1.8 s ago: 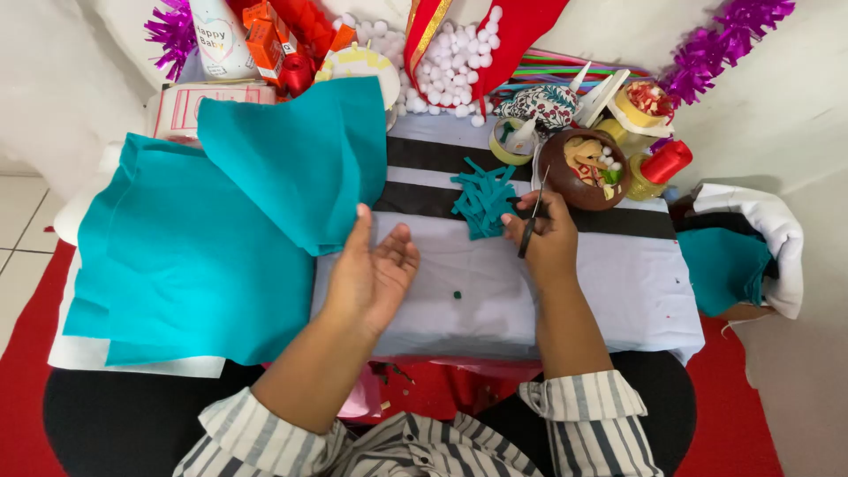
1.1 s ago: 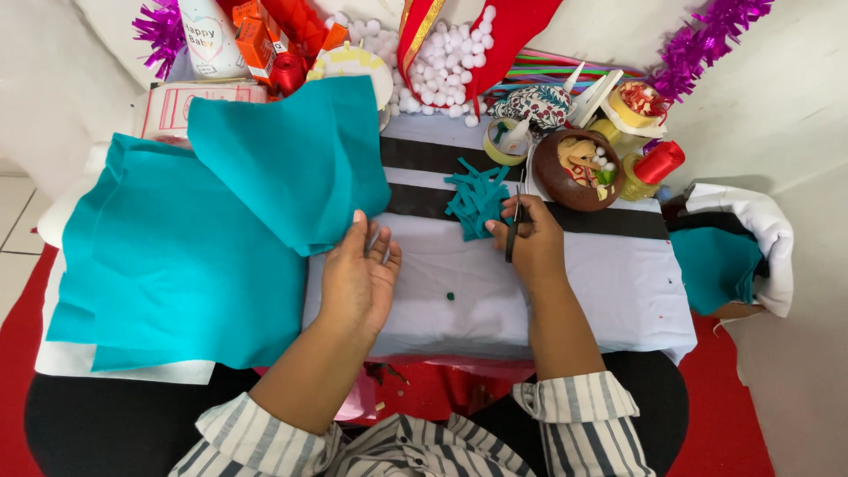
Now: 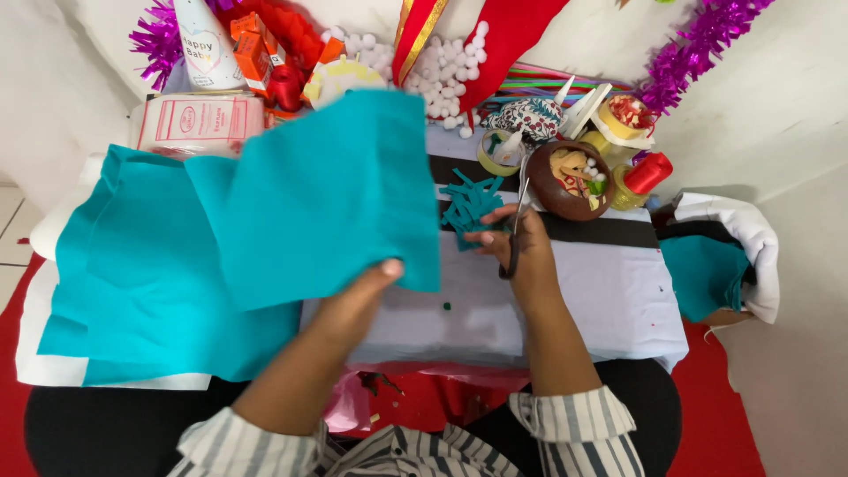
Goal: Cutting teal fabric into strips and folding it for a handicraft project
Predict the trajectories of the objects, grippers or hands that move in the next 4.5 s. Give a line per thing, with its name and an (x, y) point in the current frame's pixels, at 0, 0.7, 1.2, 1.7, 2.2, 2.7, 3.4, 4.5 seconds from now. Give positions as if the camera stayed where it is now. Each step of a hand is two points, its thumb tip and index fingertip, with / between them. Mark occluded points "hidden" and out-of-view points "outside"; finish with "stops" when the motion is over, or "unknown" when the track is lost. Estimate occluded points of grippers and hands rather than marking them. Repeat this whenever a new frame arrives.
black-handled scissors: (515, 233) (491, 243) (500, 233) (487, 242) (523, 232) (497, 301) (437, 346) (426, 372)
square teal fabric sheet: (331, 201) (374, 246) (378, 248) (384, 251) (405, 226) stops
left hand: (391, 270)/(392, 241) (431, 271)/(462, 281) (438, 273)/(454, 270) (449, 279)/(468, 279) (418, 258)/(421, 247) (431, 275)/(427, 272) (431, 264)/(415, 295) (436, 271)/(427, 250)
right hand: (480, 232)/(495, 213) (466, 241)/(474, 228) (470, 241)/(493, 212) (459, 241)/(478, 217) (486, 232)/(509, 211) (472, 303)/(473, 278) (417, 364)/(414, 357) (408, 399)/(404, 375)

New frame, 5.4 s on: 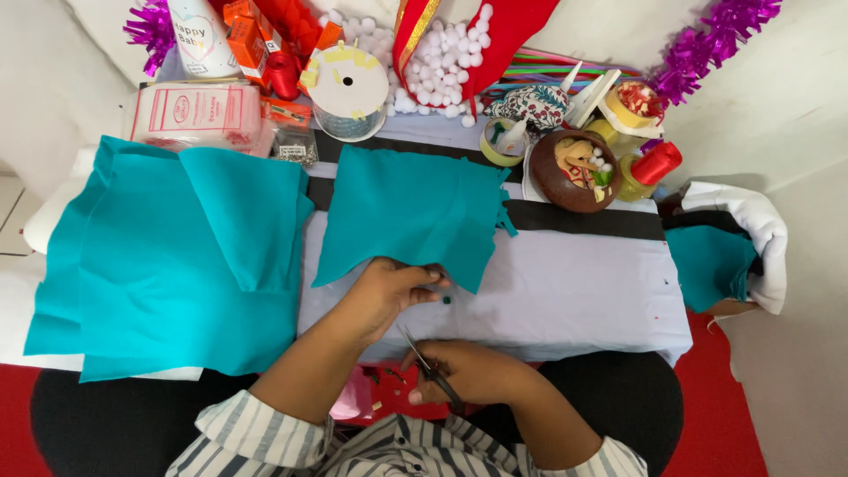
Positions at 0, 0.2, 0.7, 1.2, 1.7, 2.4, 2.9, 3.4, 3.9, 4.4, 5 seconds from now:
black-handled scissors: (431, 371) (437, 374) (529, 303) (527, 277) (535, 273) (477, 231) (538, 246) (560, 286) (554, 256) (552, 258) (511, 276)
square teal fabric sheet: (411, 215) (411, 212) (408, 217) (410, 221) (421, 245) (407, 250) (447, 254) (427, 271) (448, 296) (435, 285) (429, 280)
left hand: (435, 273)/(442, 283) (427, 266)/(435, 269) (451, 286)/(454, 286) (428, 256)/(450, 280) (499, 353)/(514, 365) (412, 249)/(360, 168) (416, 273)/(407, 273) (364, 225)/(360, 210) (398, 244)/(389, 216) (384, 246)/(389, 217) (387, 233)/(391, 219)
right hand: (409, 396)/(404, 372) (422, 404)/(413, 381) (519, 312)/(497, 285) (505, 270)/(508, 258) (526, 270)/(510, 239) (432, 253)/(438, 208) (487, 269)/(506, 218) (538, 336)/(527, 242) (517, 264)/(540, 226) (515, 266)/(533, 229) (476, 289)/(494, 243)

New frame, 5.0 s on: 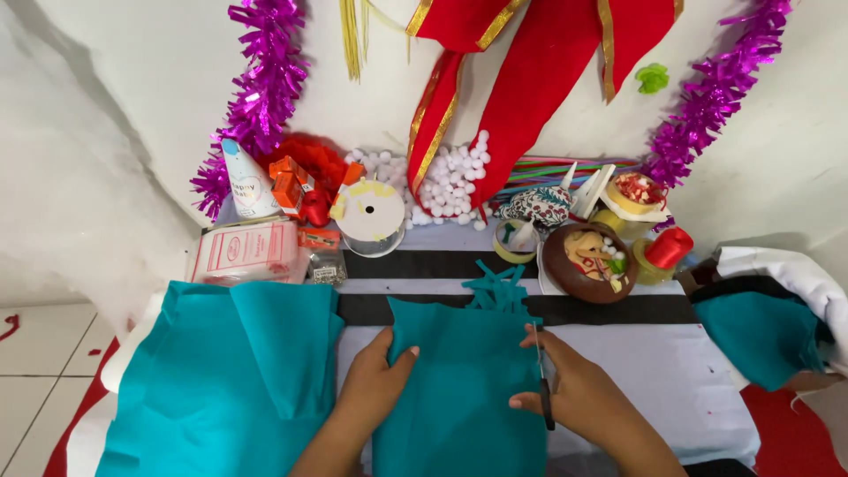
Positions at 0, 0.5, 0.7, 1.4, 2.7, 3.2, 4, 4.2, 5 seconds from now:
black-handled scissors: (543, 382) (537, 372) (538, 363) (553, 381) (569, 351) (556, 356) (558, 379) (543, 395) (572, 368)
square teal fabric sheet: (461, 391) (464, 392) (464, 391) (469, 399) (461, 421) (465, 431) (448, 420) (440, 410) (453, 398)
left hand: (416, 346)/(419, 330) (419, 346)/(423, 338) (419, 351)/(423, 338) (421, 354)/(423, 344) (411, 371)/(431, 356) (412, 382)/(432, 380) (392, 354)/(397, 323) (392, 344)/(402, 320) (406, 350)/(407, 320)
right hand: (508, 399)/(522, 346) (521, 398)/(539, 347) (537, 388)/(535, 347) (544, 395)/(540, 358) (548, 365)/(568, 325) (543, 363)/(571, 327) (533, 399)/(545, 361) (518, 417)/(528, 374) (545, 385)/(563, 351)

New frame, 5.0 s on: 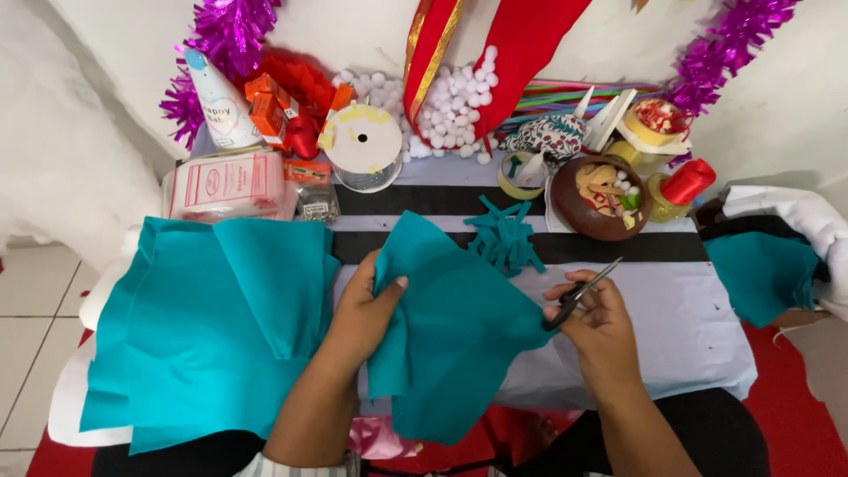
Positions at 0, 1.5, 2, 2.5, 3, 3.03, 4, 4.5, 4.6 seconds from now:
black-handled scissors: (576, 294) (589, 385) (584, 386) (587, 374) (597, 356) (600, 358) (584, 335) (568, 383) (580, 382)
square teal fabric sheet: (453, 325) (442, 315) (436, 307) (444, 309) (456, 321) (459, 322) (471, 296) (477, 290) (483, 290)
left hand: (404, 277)/(405, 247) (387, 268)/(386, 240) (378, 263)/(374, 239) (381, 261)/(381, 252) (390, 265)/(397, 259) (390, 264)/(398, 259) (403, 289)/(414, 263) (422, 307)/(423, 253) (424, 314)/(424, 256)
right hand: (548, 312)/(569, 278) (553, 373)/(539, 338) (543, 363)/(535, 325) (555, 356)/(547, 316) (583, 354)/(571, 319) (585, 351)/(573, 316) (554, 315)/(563, 278) (524, 352)/(537, 304) (534, 344)/(546, 298)

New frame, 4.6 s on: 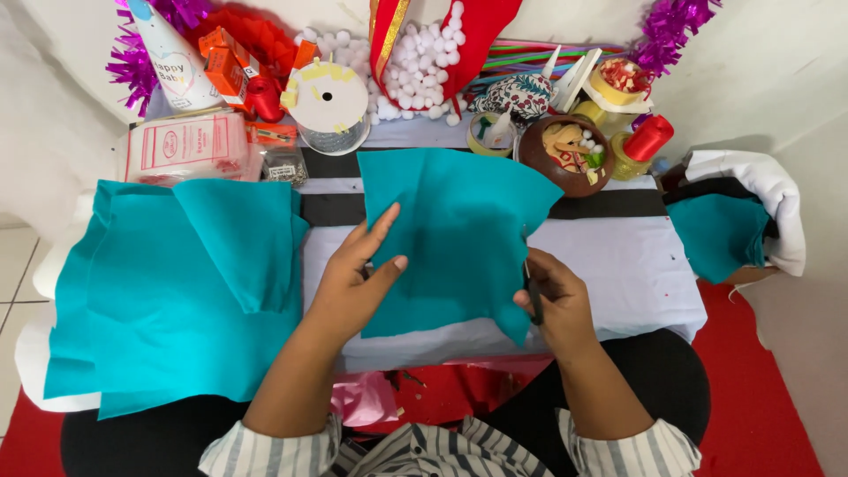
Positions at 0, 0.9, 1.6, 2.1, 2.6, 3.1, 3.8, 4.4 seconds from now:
black-handled scissors: (531, 285) (538, 299) (576, 228) (570, 238) stops
square teal fabric sheet: (453, 241) (423, 230) (428, 273) (413, 293) (409, 294) (426, 283) (453, 300) (445, 313)
left hand: (396, 265)/(394, 208) (401, 266)/(408, 227) (348, 249)/(364, 212) (348, 245)/(330, 208) (355, 243)/(365, 232) (362, 247)/(360, 233) (354, 267)/(371, 276) (348, 270)/(366, 277)
right hand: (504, 292)/(515, 248) (497, 315)/(527, 254) (546, 238)/(576, 207) (569, 244)/(577, 228) (496, 256)/(507, 251) (496, 254)/(496, 239) (545, 259)/(551, 269) (530, 250)/(513, 269)

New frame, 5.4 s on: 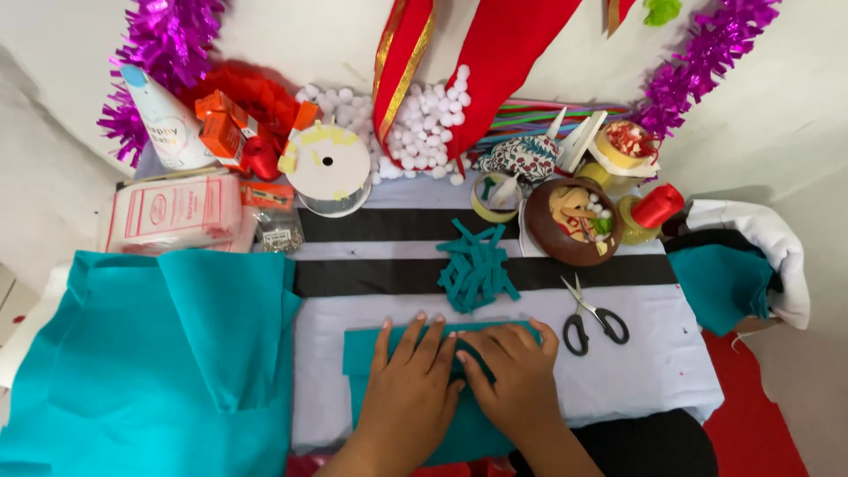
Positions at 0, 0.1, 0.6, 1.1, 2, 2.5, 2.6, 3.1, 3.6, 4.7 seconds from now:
left hand: (460, 381)/(456, 335) (462, 382)/(453, 335) (458, 377)/(459, 327) (454, 377)/(448, 325) (470, 381)/(430, 315) (479, 376)/(463, 326) (479, 373)/(462, 323) (447, 369)/(413, 315) (442, 370)/(415, 316) (396, 361)/(413, 351)
right hand: (464, 352)/(460, 338) (463, 352)/(458, 334) (444, 382)/(427, 345) (437, 378)/(438, 327) (470, 370)/(495, 311) (455, 379)/(459, 320) (454, 378)/(460, 321) (451, 390)/(461, 324) (477, 369)/(486, 311) (483, 282)/(491, 274)

